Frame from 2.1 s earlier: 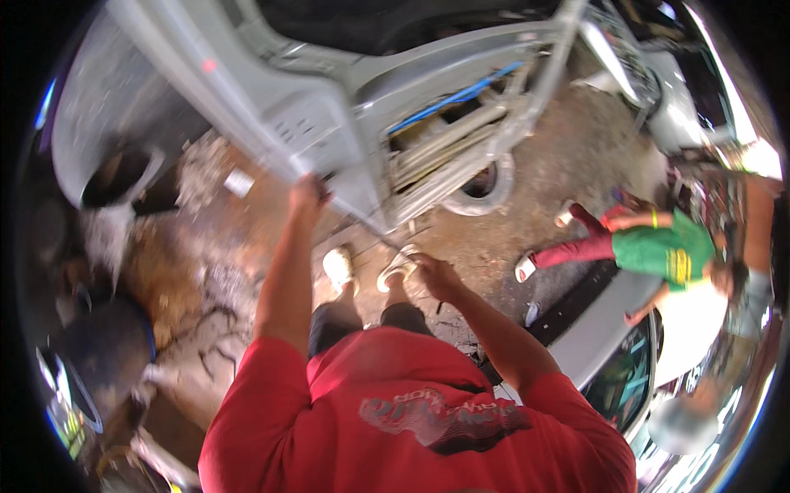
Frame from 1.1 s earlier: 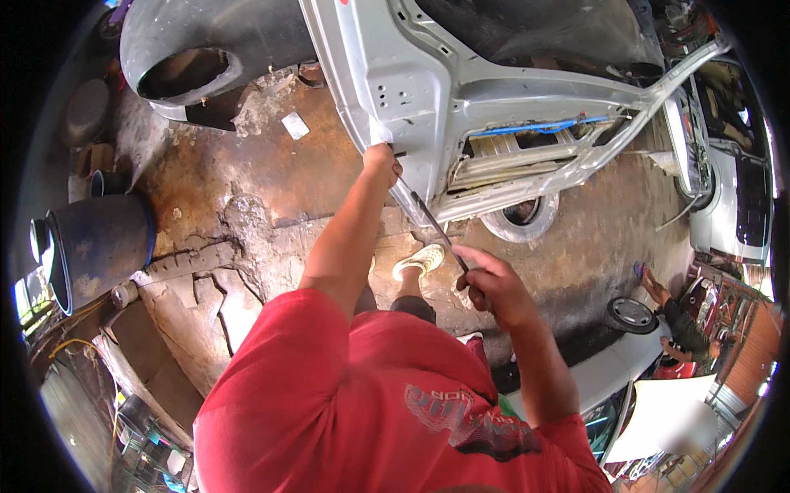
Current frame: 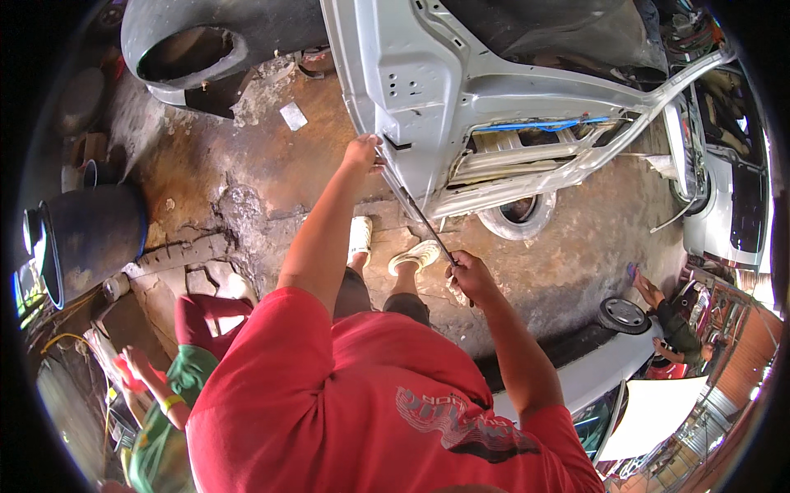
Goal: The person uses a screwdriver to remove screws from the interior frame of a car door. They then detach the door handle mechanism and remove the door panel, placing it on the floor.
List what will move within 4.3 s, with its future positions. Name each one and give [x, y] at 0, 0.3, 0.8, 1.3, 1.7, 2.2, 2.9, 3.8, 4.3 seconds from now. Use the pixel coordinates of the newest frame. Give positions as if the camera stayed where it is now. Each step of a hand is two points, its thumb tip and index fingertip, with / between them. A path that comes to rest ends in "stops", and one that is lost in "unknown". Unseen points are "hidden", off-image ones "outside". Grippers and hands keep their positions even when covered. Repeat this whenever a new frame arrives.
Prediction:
T-handle socket wrench: [439, 243] [430, 234] [428, 231] [426, 229] [422, 228] [437, 226] [435, 249] [426, 241] [413, 237]
L-shaped metal hex key: [389, 168] [390, 163] [393, 167] [394, 168] [391, 168] [397, 165] [393, 197] [395, 189] [389, 184]
left hand: [373, 138]/[381, 142] [379, 131]/[384, 138] [380, 132]/[386, 138] [380, 134]/[386, 140] [380, 133]/[386, 139] [379, 132]/[387, 138] [380, 159]/[387, 166] [385, 155]/[390, 162] [381, 154]/[385, 159]
right hand: [454, 270]/[446, 263] [440, 257]/[434, 255] [436, 248]/[433, 251] [433, 247]/[430, 251] [430, 247]/[427, 251] [452, 254]/[447, 261] [449, 273]/[448, 277] [436, 262]/[437, 260] [416, 262]/[419, 259]

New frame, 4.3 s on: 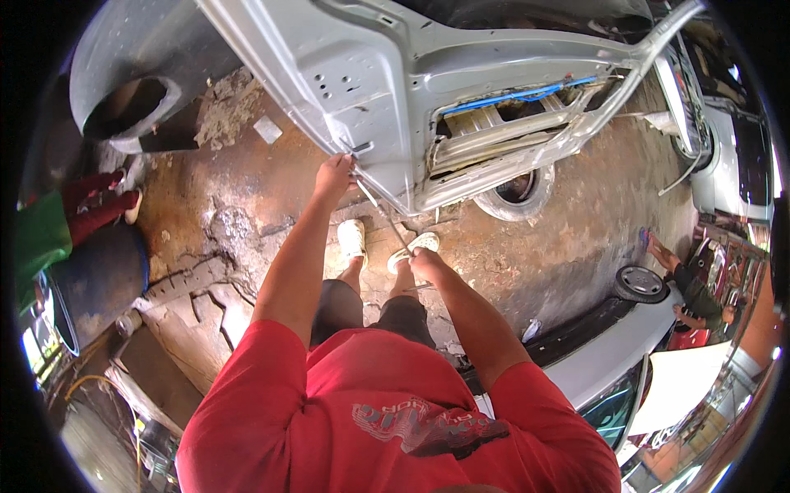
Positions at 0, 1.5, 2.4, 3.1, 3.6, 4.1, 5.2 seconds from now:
T-handle socket wrench: [400, 238] [413, 223] [422, 229] [404, 226] [477, 354] [474, 369] [615, 293]
L-shaped metal hex key: [362, 187] [361, 185] [365, 175] [362, 184] [267, 231] hidden hidden
left hand: [348, 158]/[354, 161] [345, 150]/[350, 159] [349, 151]/[354, 157] [343, 160]/[348, 163] [297, 201]/[297, 209] [386, 205]/[388, 206] [642, 192]/[634, 161]
right hand: [406, 264]/[410, 260] [430, 262]/[424, 255] [445, 260]/[431, 230] [429, 255]/[422, 244] [476, 376]/[476, 375] [472, 384]/[472, 385] [611, 311]/[607, 305]

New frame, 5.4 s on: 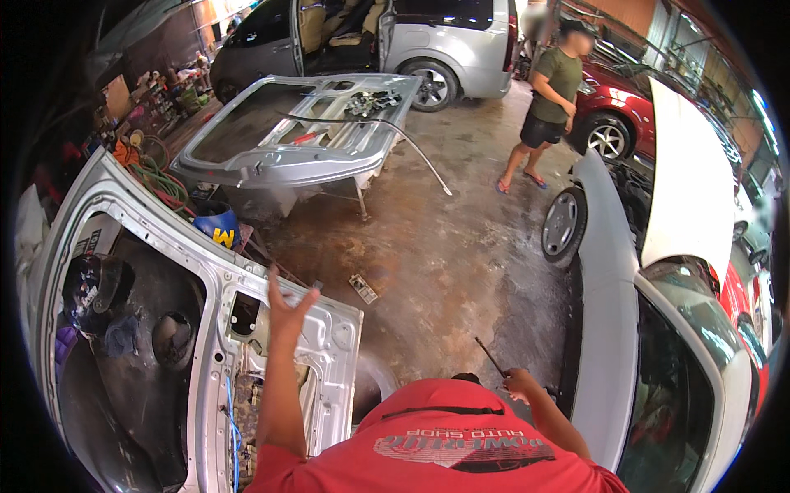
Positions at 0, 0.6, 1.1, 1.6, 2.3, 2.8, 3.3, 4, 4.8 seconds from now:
T-handle socket wrench: [496, 365] [459, 215] [380, 123] [345, 128] [336, 130] [330, 128] [327, 126] [320, 124] [320, 124]
L-shaped metal hex key: hidden hidden [256, 82] hidden hidden [244, 203] [239, 211] hidden hidden
right hand: [506, 384]/[502, 379] [479, 235]/[475, 234] [403, 143]/[399, 139] [356, 141]/[351, 138] [348, 145]/[344, 141] [357, 138]/[349, 132] [361, 139]/[353, 133] [371, 135]/[364, 130] [279, 147]/[279, 157]

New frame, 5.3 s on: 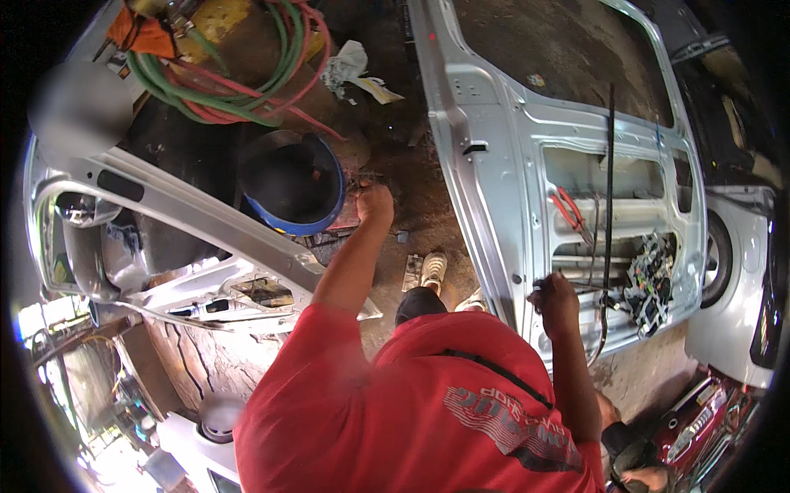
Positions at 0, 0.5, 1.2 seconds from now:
L-shaped metal hex key: [365, 182] [356, 187] [492, 239]
small black door fitting: [541, 296] [543, 304] [512, 282]
left hand: [378, 195]/[370, 191] [369, 198]/[362, 193] [482, 253]/[488, 239]
right hand: [553, 277]/[542, 288] [555, 287]/[545, 297] [527, 266]/[513, 272]

